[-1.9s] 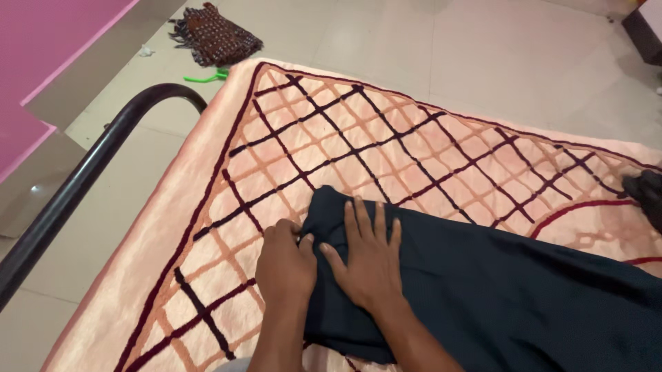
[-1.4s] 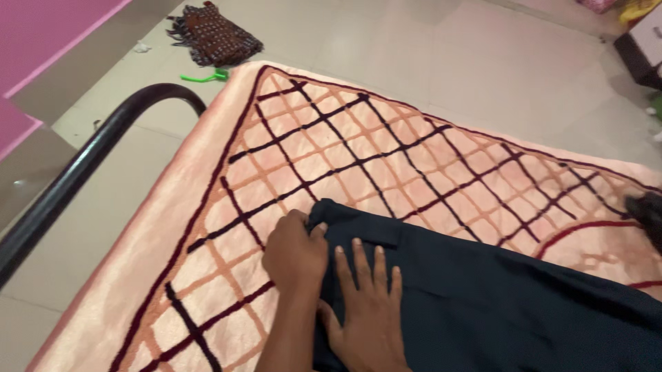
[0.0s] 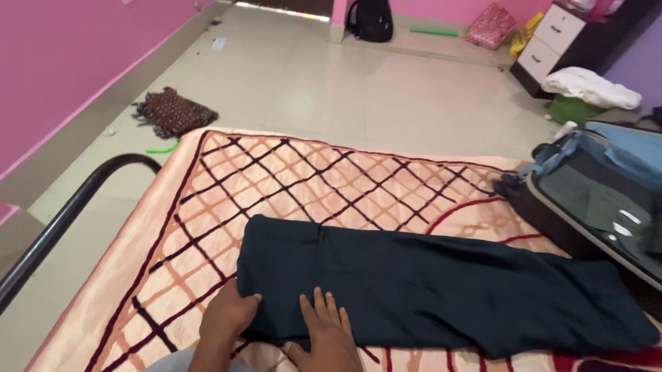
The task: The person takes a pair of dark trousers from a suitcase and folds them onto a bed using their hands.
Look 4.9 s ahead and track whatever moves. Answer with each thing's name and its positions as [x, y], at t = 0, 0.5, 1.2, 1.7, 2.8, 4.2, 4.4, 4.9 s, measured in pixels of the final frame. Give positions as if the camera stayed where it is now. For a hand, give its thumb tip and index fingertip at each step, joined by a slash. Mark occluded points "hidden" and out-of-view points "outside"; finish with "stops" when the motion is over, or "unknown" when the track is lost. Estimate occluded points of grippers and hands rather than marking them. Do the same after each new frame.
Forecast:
dark navy trousers: [450, 291] [485, 297] [485, 289] [466, 286] [478, 295] [474, 278] [457, 260] [451, 250]
left hand: [258, 293]/[242, 283] [363, 270]/[350, 250] [371, 345]/[360, 293] [332, 337]/[329, 314] [340, 338]/[347, 326] [339, 261]/[322, 256] [341, 258]/[321, 255] [350, 261]/[324, 255]
right hand: [288, 348]/[307, 294] [320, 320]/[334, 290] [386, 316]/[382, 320] [415, 312]/[413, 307] [412, 331]/[411, 337] [383, 278]/[387, 280] [364, 235]/[363, 227] [353, 229]/[355, 224]

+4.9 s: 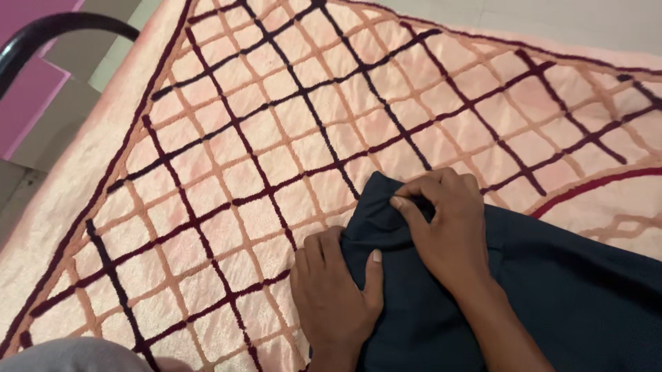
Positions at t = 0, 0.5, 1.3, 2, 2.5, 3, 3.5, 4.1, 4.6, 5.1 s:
dark navy trousers: [569, 308] [551, 290] [550, 288] [567, 274] [587, 279] [512, 275] [578, 283] [629, 318] [583, 342] [583, 342]
left hand: [375, 252]/[338, 230] [380, 256]/[337, 228] [376, 262]/[337, 238] [378, 262]/[336, 231] [375, 264]/[336, 237] [376, 267]/[337, 238] [374, 261]/[337, 238] [385, 267]/[331, 224] [410, 290]/[383, 224] [409, 282]/[385, 214]
right hand: [395, 200]/[401, 192] [377, 173]/[389, 164] [363, 167]/[380, 173] [360, 182]/[370, 178] [363, 196]/[374, 198] [398, 197]/[381, 210] [389, 152]/[387, 164] [487, 242]/[490, 212] [546, 201]/[548, 192] [499, 220]/[482, 190]

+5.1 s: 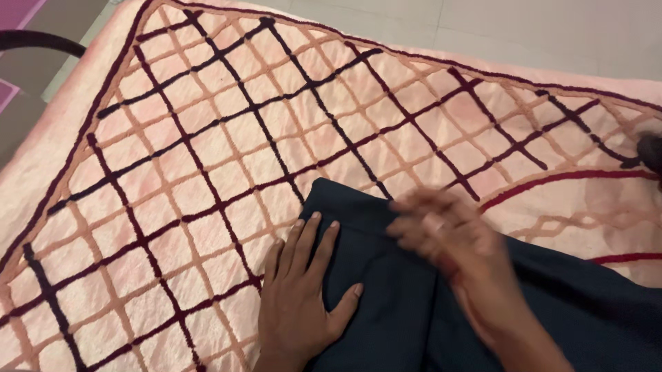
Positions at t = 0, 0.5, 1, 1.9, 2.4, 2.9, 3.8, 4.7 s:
left hand: [358, 287]/[331, 223] [348, 285]/[329, 227] [346, 279]/[326, 227] [346, 284]/[346, 228] [357, 283]/[352, 230] [336, 319]/[323, 260] [354, 296]/[352, 240] [353, 285]/[352, 230]
right hand: [430, 223]/[419, 196] [346, 369]/[355, 261] outside/[359, 238] [354, 287]/[382, 234] [365, 287]/[396, 232] [371, 298]/[410, 248] [376, 295]/[400, 247] [363, 295]/[381, 242]

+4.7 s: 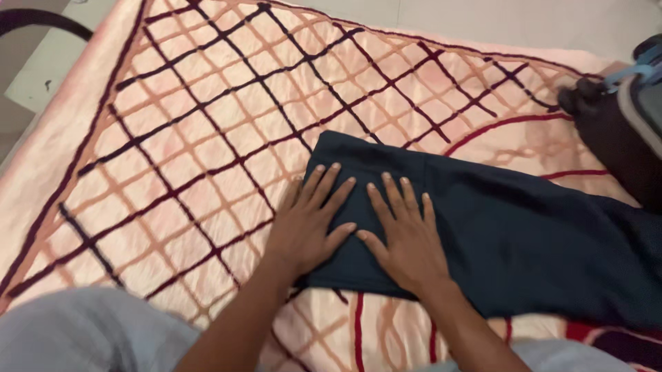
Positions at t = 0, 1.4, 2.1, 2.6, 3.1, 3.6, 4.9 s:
dark navy trousers: [491, 243] [479, 257] [474, 258] [484, 255] [478, 256] [481, 257] [472, 263]
left hand: [353, 226]/[349, 180] [307, 314]/[323, 275] [286, 298]/[297, 274] [322, 309]/[336, 280] [296, 278]/[308, 265] [290, 275]/[300, 260] [286, 283]/[289, 268]
right hand: [362, 235]/[374, 189] [379, 328]/[368, 289] [389, 324]/[397, 291] [364, 323]/[358, 282] [381, 309]/[381, 277] [411, 302]/[406, 278] [331, 319]/[334, 297]

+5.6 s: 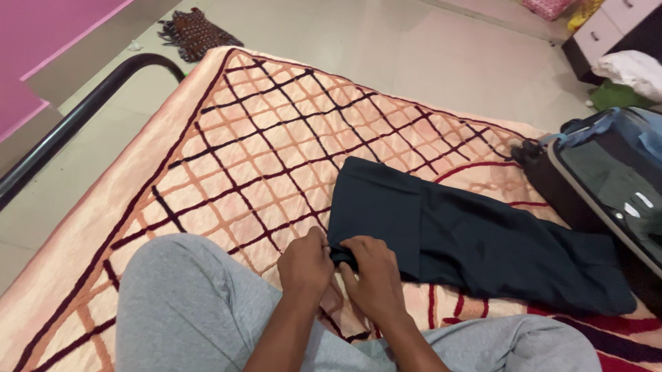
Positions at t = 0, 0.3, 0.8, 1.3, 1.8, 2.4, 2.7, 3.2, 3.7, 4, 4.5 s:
left hand: [326, 247]/[321, 243] [326, 248]/[322, 246] [324, 253]/[320, 251] [333, 262]/[321, 244] [332, 262]/[330, 245] [332, 263]/[330, 242] [330, 260]/[330, 250] [334, 259]/[323, 229] [326, 257]/[324, 227] [327, 255]/[319, 238] [321, 253]/[327, 244]
right hand: [344, 266]/[345, 243] [341, 261]/[339, 230] [347, 260]/[347, 232] [349, 255]/[340, 233] [365, 170]/[373, 152] [353, 169]/[362, 173] [354, 169]/[362, 168] [356, 169]/[365, 170] [399, 211]/[405, 187] [420, 259]/[428, 234] [414, 272]/[416, 259]

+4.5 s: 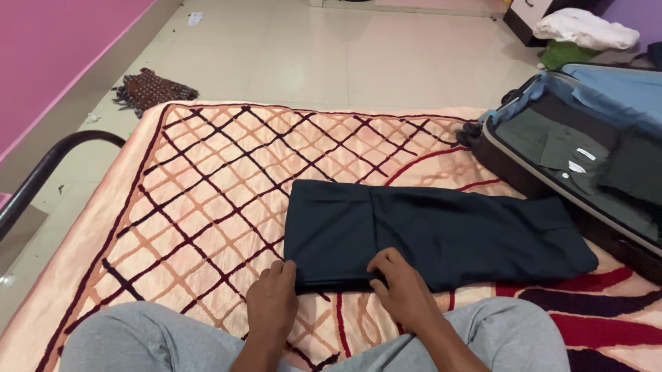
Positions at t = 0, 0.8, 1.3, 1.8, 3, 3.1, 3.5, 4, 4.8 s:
left hand: [284, 285]/[289, 274] [284, 278]/[285, 276] [286, 277]/[287, 271] [286, 284]/[284, 270] [327, 303]/[323, 292] [328, 308]/[324, 294] [329, 308]/[317, 294] [297, 289]/[297, 291] [308, 290]/[311, 275]
right hand: [373, 284]/[373, 270] [375, 286]/[378, 278] [374, 282]/[372, 278] [381, 289]/[375, 286] [361, 307]/[343, 290] [360, 307]/[344, 291] [370, 303]/[351, 292] [367, 296]/[364, 290] [350, 311]/[335, 287]

